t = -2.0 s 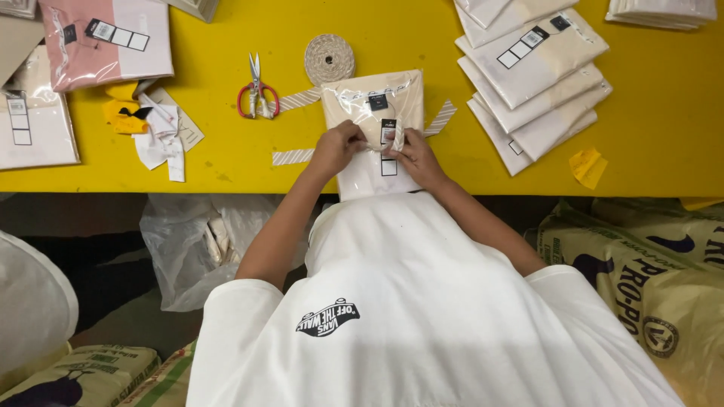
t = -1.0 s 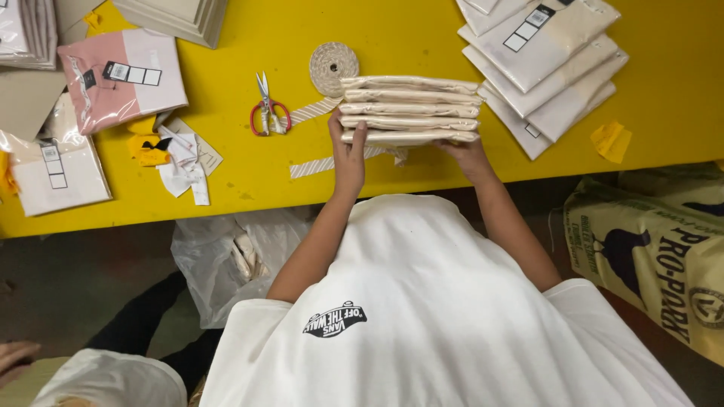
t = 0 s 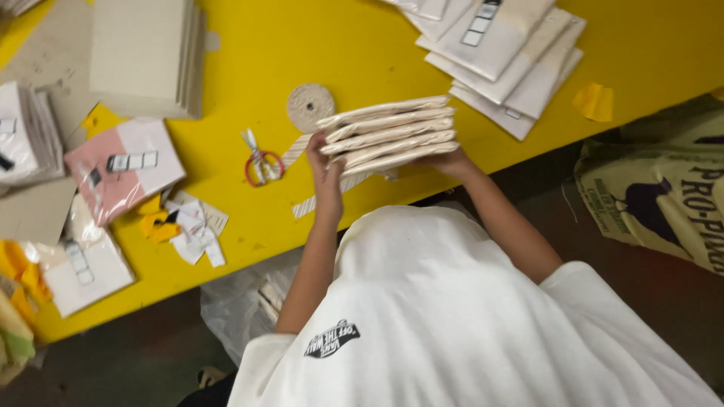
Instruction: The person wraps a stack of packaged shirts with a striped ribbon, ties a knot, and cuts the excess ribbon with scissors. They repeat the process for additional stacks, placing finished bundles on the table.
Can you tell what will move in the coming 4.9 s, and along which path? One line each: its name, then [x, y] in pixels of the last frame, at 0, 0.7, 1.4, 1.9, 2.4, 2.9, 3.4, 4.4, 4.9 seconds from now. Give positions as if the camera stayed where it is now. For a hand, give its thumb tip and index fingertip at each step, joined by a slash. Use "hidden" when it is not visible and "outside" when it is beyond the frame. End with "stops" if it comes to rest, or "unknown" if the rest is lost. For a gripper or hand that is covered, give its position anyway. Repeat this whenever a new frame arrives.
tied bundle of packaged cream shirts: [388, 133] [628, 20] [682, 2] [645, 30] stops
red-handled scissors: [259, 159] [259, 159] [259, 159] [259, 159] [259, 159] [255, 162] [289, 146] [308, 162] [306, 162]
long striped ribbon strip: [353, 181] [353, 181] [353, 181] [353, 181] [315, 172] [230, 187] stops
short striped ribbon piece: [294, 150] [294, 150] [294, 150] [294, 150] [294, 150] [294, 150] [294, 150] [256, 207] [247, 207]
roll of striped ribbon: [310, 106] [310, 106] [310, 106] [310, 106] [310, 106] [310, 106] [310, 106] [298, 119] [297, 120]
left hand: [341, 159]/[323, 136] [518, 75]/[504, 61] [380, 187]/[374, 187] [288, 218]/[271, 215] [271, 208]/[264, 207] [259, 175]/[234, 172] [285, 161]/[279, 158] [223, 242]/[219, 242] [200, 258]/[197, 258]
right hand: [420, 161]/[426, 127] [695, 9]/outside outside [441, 130]/[424, 112] [421, 121]/[422, 115] [295, 163]/[289, 164] [284, 154]/[283, 149] [292, 156]/[308, 178] [288, 159]/[307, 176]

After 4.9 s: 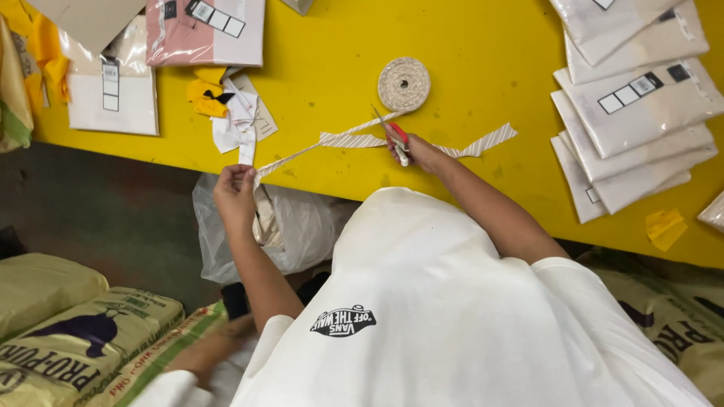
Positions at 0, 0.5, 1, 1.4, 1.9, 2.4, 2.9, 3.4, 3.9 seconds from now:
red-handled scissors: [393, 135] [432, 81] [443, 81] stops
long striped ribbon strip: [443, 150] [443, 150] [481, 155] [480, 161] [475, 147] [494, 150] [496, 156] [552, 185] [553, 232]
short striped ribbon piece: [317, 146] [297, 160] [496, 179] [494, 191] [517, 189] [553, 163] [561, 167] [559, 182] hidden
left hand: [252, 170]/[250, 169] [297, 155]/[300, 148] [475, 158]/[479, 153] [523, 151]/[530, 140] [537, 147]/[538, 139] [575, 142]/[578, 131] [560, 165]/[583, 154] [597, 184]/[615, 162] [571, 216]/[608, 217]
right hand: [382, 124]/[385, 148] [447, 99]/[455, 71] [504, 172]/[501, 168] [516, 164]/[526, 155] [546, 168]/[552, 159] [597, 144]/[603, 137] [593, 163]/[611, 142] [532, 184]/[531, 165] [567, 202]/[552, 193]

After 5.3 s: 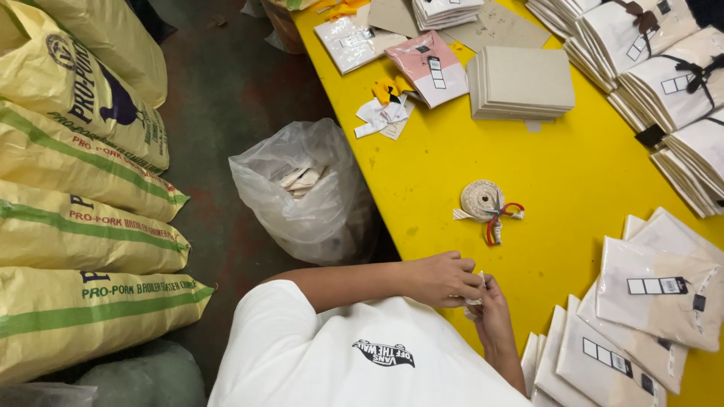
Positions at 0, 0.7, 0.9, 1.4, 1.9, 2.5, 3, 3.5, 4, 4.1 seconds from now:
long striped ribbon strip: [475, 296] [490, 280] [482, 283] [492, 316] [499, 327] [505, 334] [486, 337] [494, 333] [506, 345] [503, 348]
left hand: [469, 301]/[469, 295] [492, 289]/[492, 276] [487, 298]/[485, 283] [505, 309]/[505, 310] [511, 323]/[516, 323] [515, 327]/[526, 333] [501, 326]/[507, 328] [521, 324]/[520, 321] [521, 355]/[547, 339] [516, 359]/[536, 357]
right hand: [479, 280]/[480, 284] [490, 282]/[497, 282] [488, 292]/[491, 286] [492, 311]/[503, 307] [504, 325]/[508, 324] [504, 327]/[509, 328] [486, 330]/[492, 327] [503, 337]/[505, 335] [519, 351]/[514, 347] [514, 353]/[510, 347]

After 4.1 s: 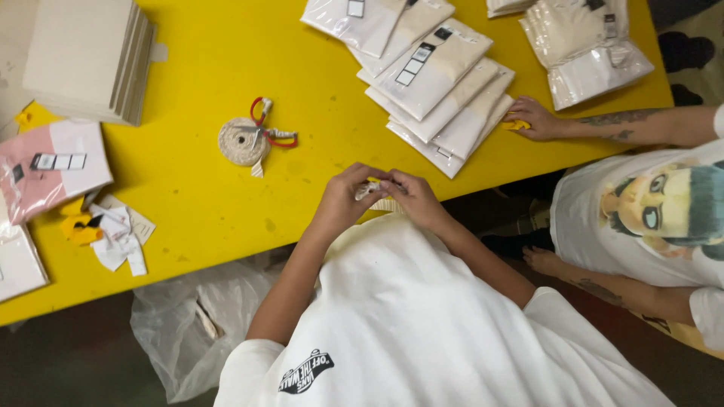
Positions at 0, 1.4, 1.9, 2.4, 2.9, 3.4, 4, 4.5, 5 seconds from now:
long striped ribbon strip: [376, 197] [411, 223] [346, 184] [373, 160] [381, 152] [409, 160] [388, 141] [317, 177] [315, 179]
left hand: [385, 193]/[385, 174] [360, 301]/[361, 294] [306, 185]/[297, 170] [369, 175]/[363, 160] [315, 145]/[333, 149] [367, 178]/[368, 203] [290, 171]/[292, 188] [215, 213]/[203, 214] [256, 318]/[235, 334]
right hand: [384, 183]/[379, 182] [411, 284]/[401, 286] [369, 207]/[362, 199] [372, 154]/[378, 158] [452, 116]/[448, 136] [461, 101]/[463, 115] [487, 100]/[485, 106] [399, 159]/[401, 146] [418, 171]/[421, 166]

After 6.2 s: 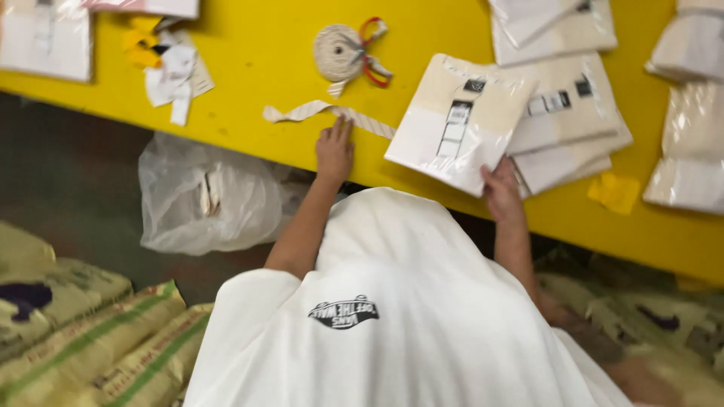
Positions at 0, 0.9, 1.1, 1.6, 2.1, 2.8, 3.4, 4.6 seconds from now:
packaged pink and white shirt: [147, 6] [147, 6] outside outside outside outside outside hidden
packaged cream and white shirt: [462, 122] [419, 139] [418, 142] [418, 140] [423, 138] [426, 140] [429, 143] [451, 134]
white fabric scraps: [171, 81] [171, 81] [171, 81] [171, 81] [171, 81] [146, 28] [131, 11] [131, 11]
yellow fabric scraps: [141, 43] [141, 43] [141, 43] [141, 43] [141, 43] outside outside hidden
left hand: [350, 145]/[351, 121] [208, 54]/[205, 59] outside/[191, 9] outside [287, 5]/outside [167, 10]/[130, 3] [140, 26]/[95, 10] [437, 177]/[420, 135]
right hand: [481, 163]/[496, 144] [450, 169]/[456, 168] [450, 170]/[453, 171] [452, 163]/[453, 165] [453, 167]/[456, 166] [454, 168]/[456, 168] [456, 169]/[458, 170] [511, 156]/[522, 146]

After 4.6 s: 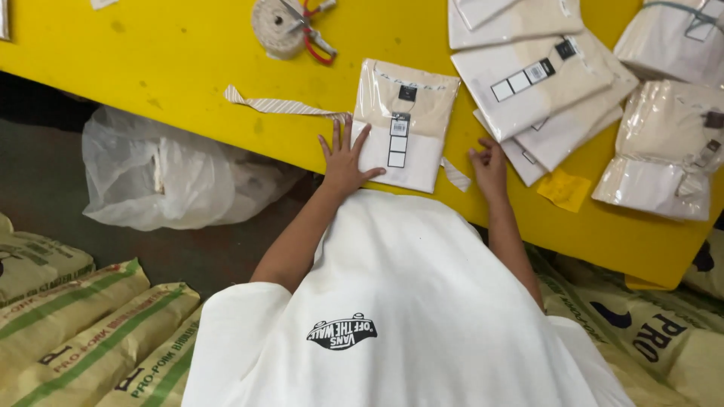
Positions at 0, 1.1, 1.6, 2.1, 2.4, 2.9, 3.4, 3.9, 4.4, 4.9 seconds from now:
long striped ribbon strip: [317, 111] [474, 162] [334, 133] stops
packaged cream and white shirt: [402, 125] [419, 144] [419, 144] [419, 144] hidden hidden hidden hidden hidden hidden
packaged cream and white shirt: [534, 81] [534, 81] [534, 77] [416, 151] [412, 146] [414, 145] hidden hidden hidden hidden
packaged cream and white shirt: [566, 124] [566, 124] [566, 124] [566, 124] [556, 105] [574, 106] [422, 148] [416, 142] [399, 185] hidden
packaged cream and white shirt: [529, 161] [529, 161] [529, 161] [529, 161] [529, 161] [529, 161] [529, 161] [562, 100] [475, 114] [419, 144]
left hand: [386, 171]/[369, 125] [373, 144]/[369, 131] [382, 177]/[398, 130] [383, 153]/[374, 139] [375, 144]/[368, 133] [376, 139]/[366, 123] [380, 145]/[375, 130] [374, 141]/[369, 128] [375, 121]/[390, 120] [381, 152]/[369, 133]
right hand: [468, 153]/[480, 143] [592, 160]/[581, 164] [523, 104]/[538, 95] [464, 178]/[479, 162] [548, 133]/[577, 143] [599, 129]/[640, 120] [501, 161]/[511, 161] [577, 123]/[589, 113] [508, 148]/[523, 130] [450, 172]/[462, 164]

